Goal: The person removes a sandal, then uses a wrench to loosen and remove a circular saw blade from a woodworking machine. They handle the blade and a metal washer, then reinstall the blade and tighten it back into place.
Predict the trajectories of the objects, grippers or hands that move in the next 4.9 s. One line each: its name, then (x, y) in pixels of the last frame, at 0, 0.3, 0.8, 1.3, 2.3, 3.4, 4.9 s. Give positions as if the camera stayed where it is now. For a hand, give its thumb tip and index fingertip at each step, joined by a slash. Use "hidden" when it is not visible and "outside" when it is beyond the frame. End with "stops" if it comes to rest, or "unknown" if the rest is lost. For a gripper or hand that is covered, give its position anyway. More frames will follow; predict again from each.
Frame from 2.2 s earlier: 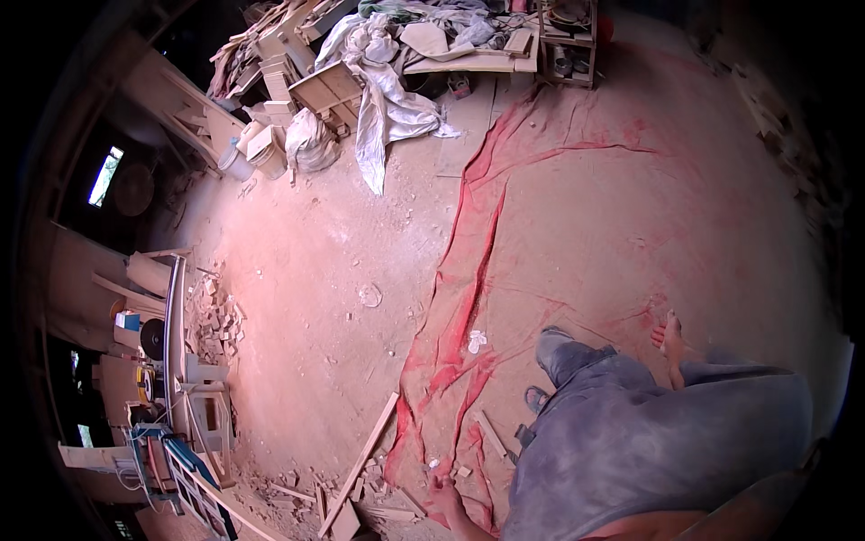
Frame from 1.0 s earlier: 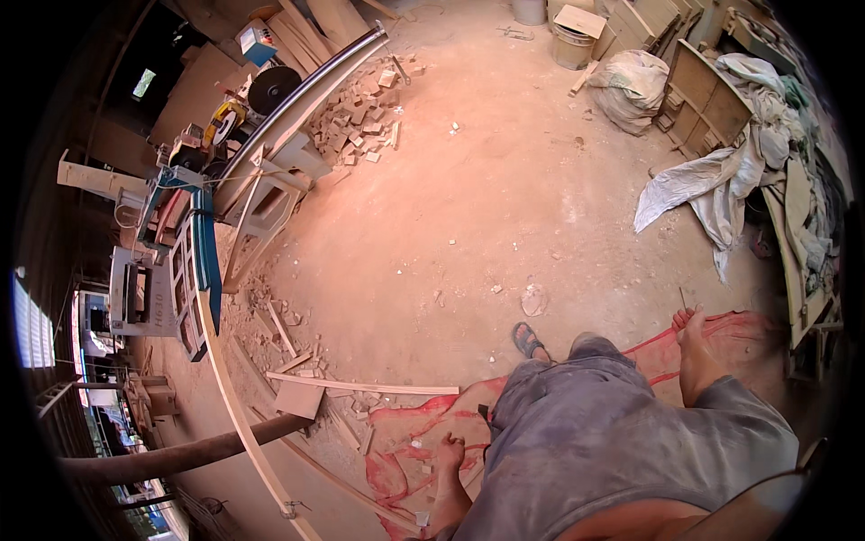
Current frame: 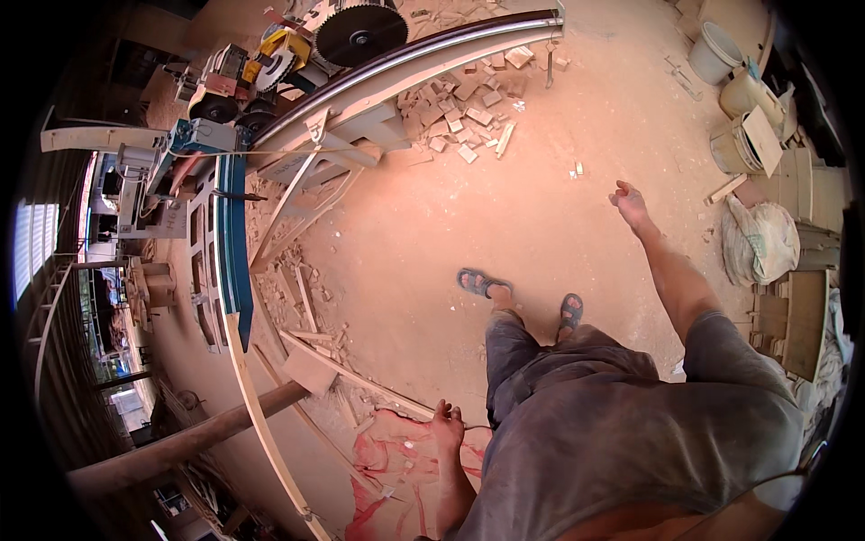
left hand: (456, 409)/(442, 401) (416, 360)/(405, 356) (282, 283)/(274, 282) (373, 273)/(370, 277) (402, 230)/(401, 234) (326, 202)/(331, 204) (301, 203)/(309, 189)
right hand: (610, 198)/(619, 183) (561, 181)/(573, 162) (458, 117)/(478, 107) (435, 90)/(452, 80) (405, 169)/(389, 173) (325, 186)/(321, 200) (306, 196)/(309, 201)

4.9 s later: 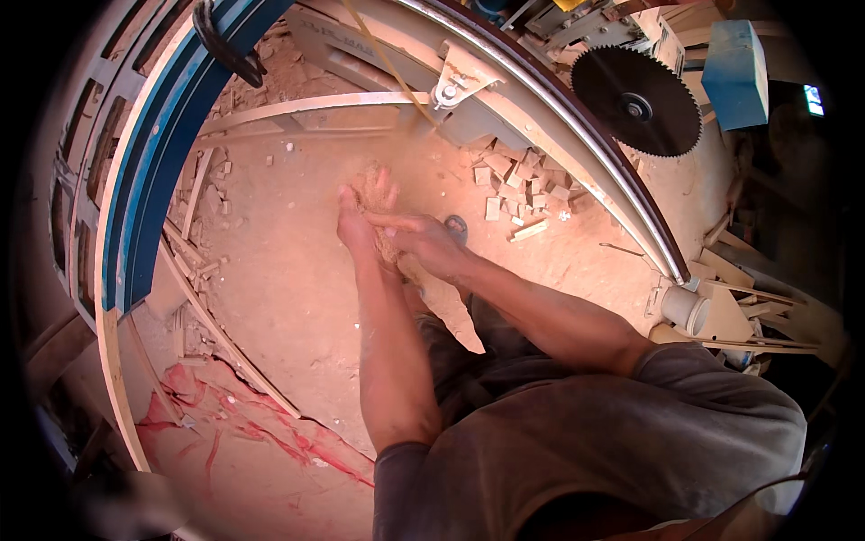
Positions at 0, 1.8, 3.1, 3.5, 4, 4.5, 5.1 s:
left hand: (343, 186)/(371, 170) (375, 290)/(381, 284) (390, 242)/(385, 232) (386, 240)/(384, 228) (385, 242)/(383, 230) (394, 210)/(382, 203) (325, 217)/(354, 209)
right hand: (386, 231)/(376, 230) (440, 195)/(432, 161) (436, 171)/(428, 169) (415, 144)/(412, 131) (447, 173)/(441, 157) (394, 194)/(389, 196) (348, 227)/(336, 224)

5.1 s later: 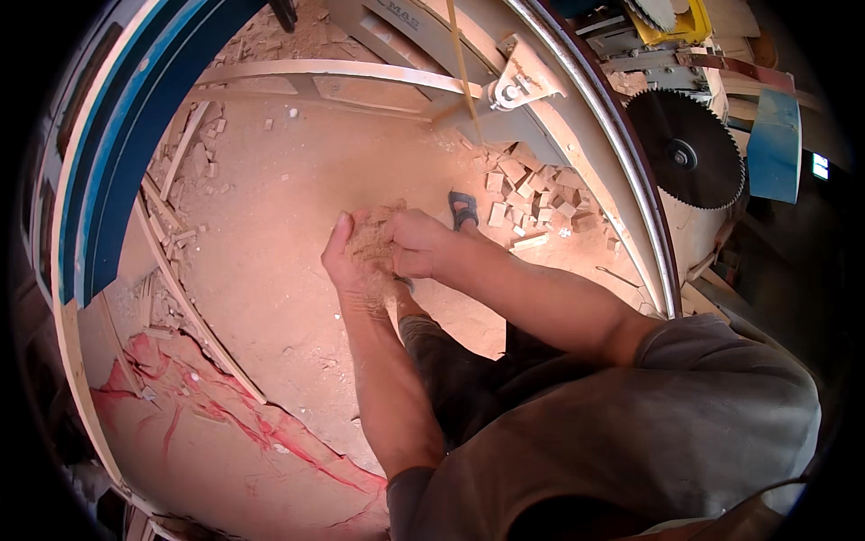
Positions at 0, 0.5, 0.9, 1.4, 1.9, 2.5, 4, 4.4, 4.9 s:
left hand: (341, 211)/(377, 206) (366, 179)/(354, 179) (335, 237)/(377, 223) (308, 285)/(355, 225) (285, 305)/(308, 234) (253, 271)/(321, 211) (619, 11)/(630, 49) (449, 56)/(430, 70) (546, 108)/(541, 99)
right hand: (365, 226)/(351, 220) (368, 203)/(353, 224) (365, 241)/(357, 259) (351, 309)/(338, 281) (341, 358)/(305, 291) (328, 313)/(302, 237) (680, 116)/(633, 80) (540, 386)/(534, 381) (481, 380)/(481, 376)

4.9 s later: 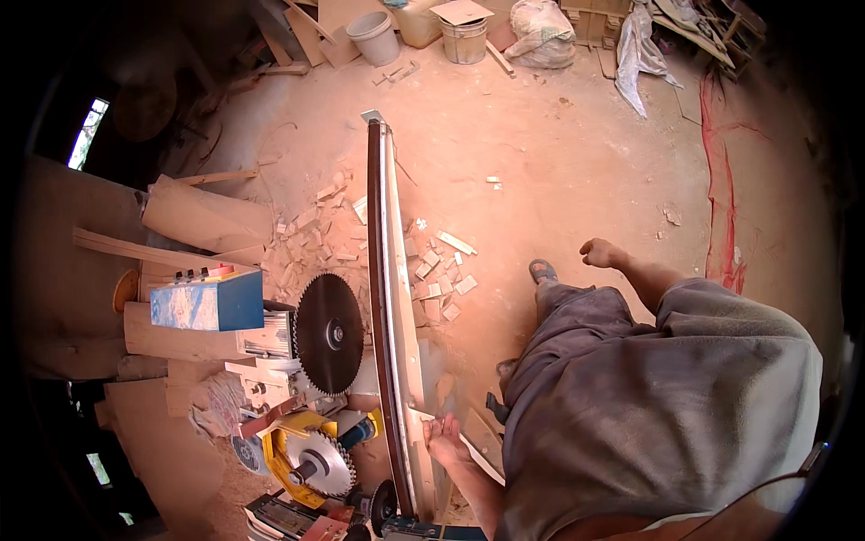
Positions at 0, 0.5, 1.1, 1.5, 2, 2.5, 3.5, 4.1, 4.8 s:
flat metal ring wrench with cord: hidden hidden hidden hidden (403, 156) (346, 69) (653, 439) (514, 507) outside
left hand: (434, 423)/(427, 418) (503, 393)/(491, 393) (438, 367)/(432, 374) (470, 324)/(473, 339) (489, 254)/(490, 276) (508, 231)/(503, 248) (632, 435)/(622, 437) (549, 478)/(525, 492) outside
right hand: (586, 261)/(582, 251) (559, 177)/(558, 178) (440, 143)/(438, 151) (415, 152)/(416, 167) (409, 156)/(408, 154) (362, 85)/(355, 83) (624, 379)/(632, 374) (490, 481)/(516, 486) outside

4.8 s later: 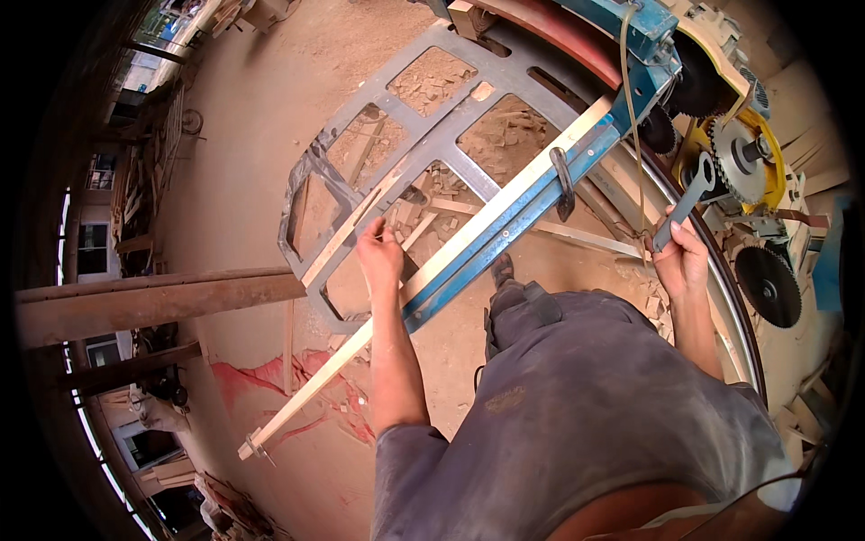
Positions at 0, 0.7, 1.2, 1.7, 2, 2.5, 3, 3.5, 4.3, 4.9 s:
flat metal ring wrench with cord: (684, 206) (683, 306) (732, 298) (737, 301) (754, 324) (770, 264) (765, 267) (765, 265) (746, 175) (743, 152)
thin metal pin: hidden hidden (559, 172) (669, 190) (689, 183) (677, 173) (682, 157) hidden hidden hidden
left hand: (388, 227)/(382, 218) (374, 197)/(376, 188) (559, 169)/(560, 175) (670, 172)/(674, 182) (692, 179)/(691, 178) (687, 175)/(682, 178) (690, 158)/(686, 157) (677, 159)/(677, 161) (679, 156)/(680, 161) (669, 167)/(670, 174)
right hand: (675, 224)/(669, 209) (671, 307)/(673, 302) (700, 320)/(715, 299) (712, 338)/(722, 318) (728, 351)/(738, 332) (757, 301)/(757, 280) (756, 307)/(753, 288) (755, 296)/(755, 280) (737, 185)/(735, 175) (728, 148)/(728, 141)

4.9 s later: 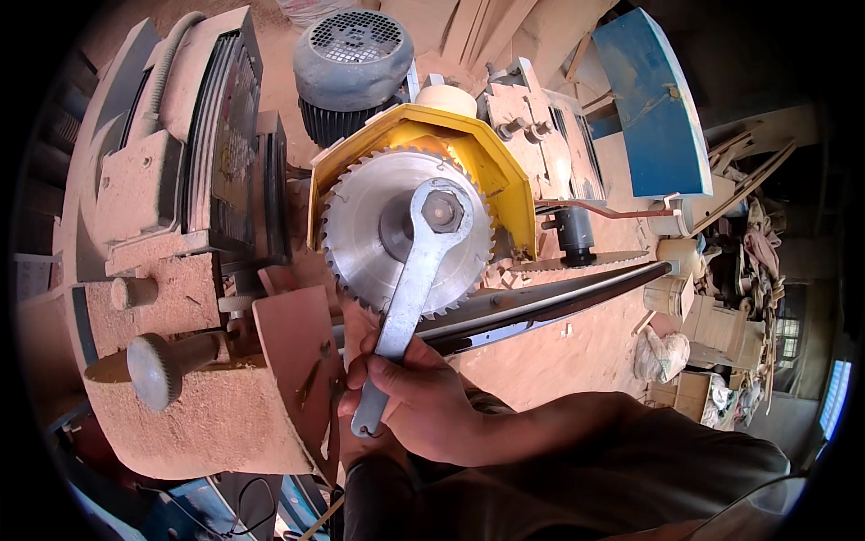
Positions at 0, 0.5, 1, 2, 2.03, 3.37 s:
flat metal ring wrench with cord: (407, 304) (462, 301) (451, 297) (463, 296) (470, 296) (445, 298)
right hand: (379, 363)/(367, 347) (458, 369)/(442, 355) (445, 366)/(437, 348) (466, 349)/(439, 349) (479, 342)/(446, 348) (430, 343)/(423, 319)

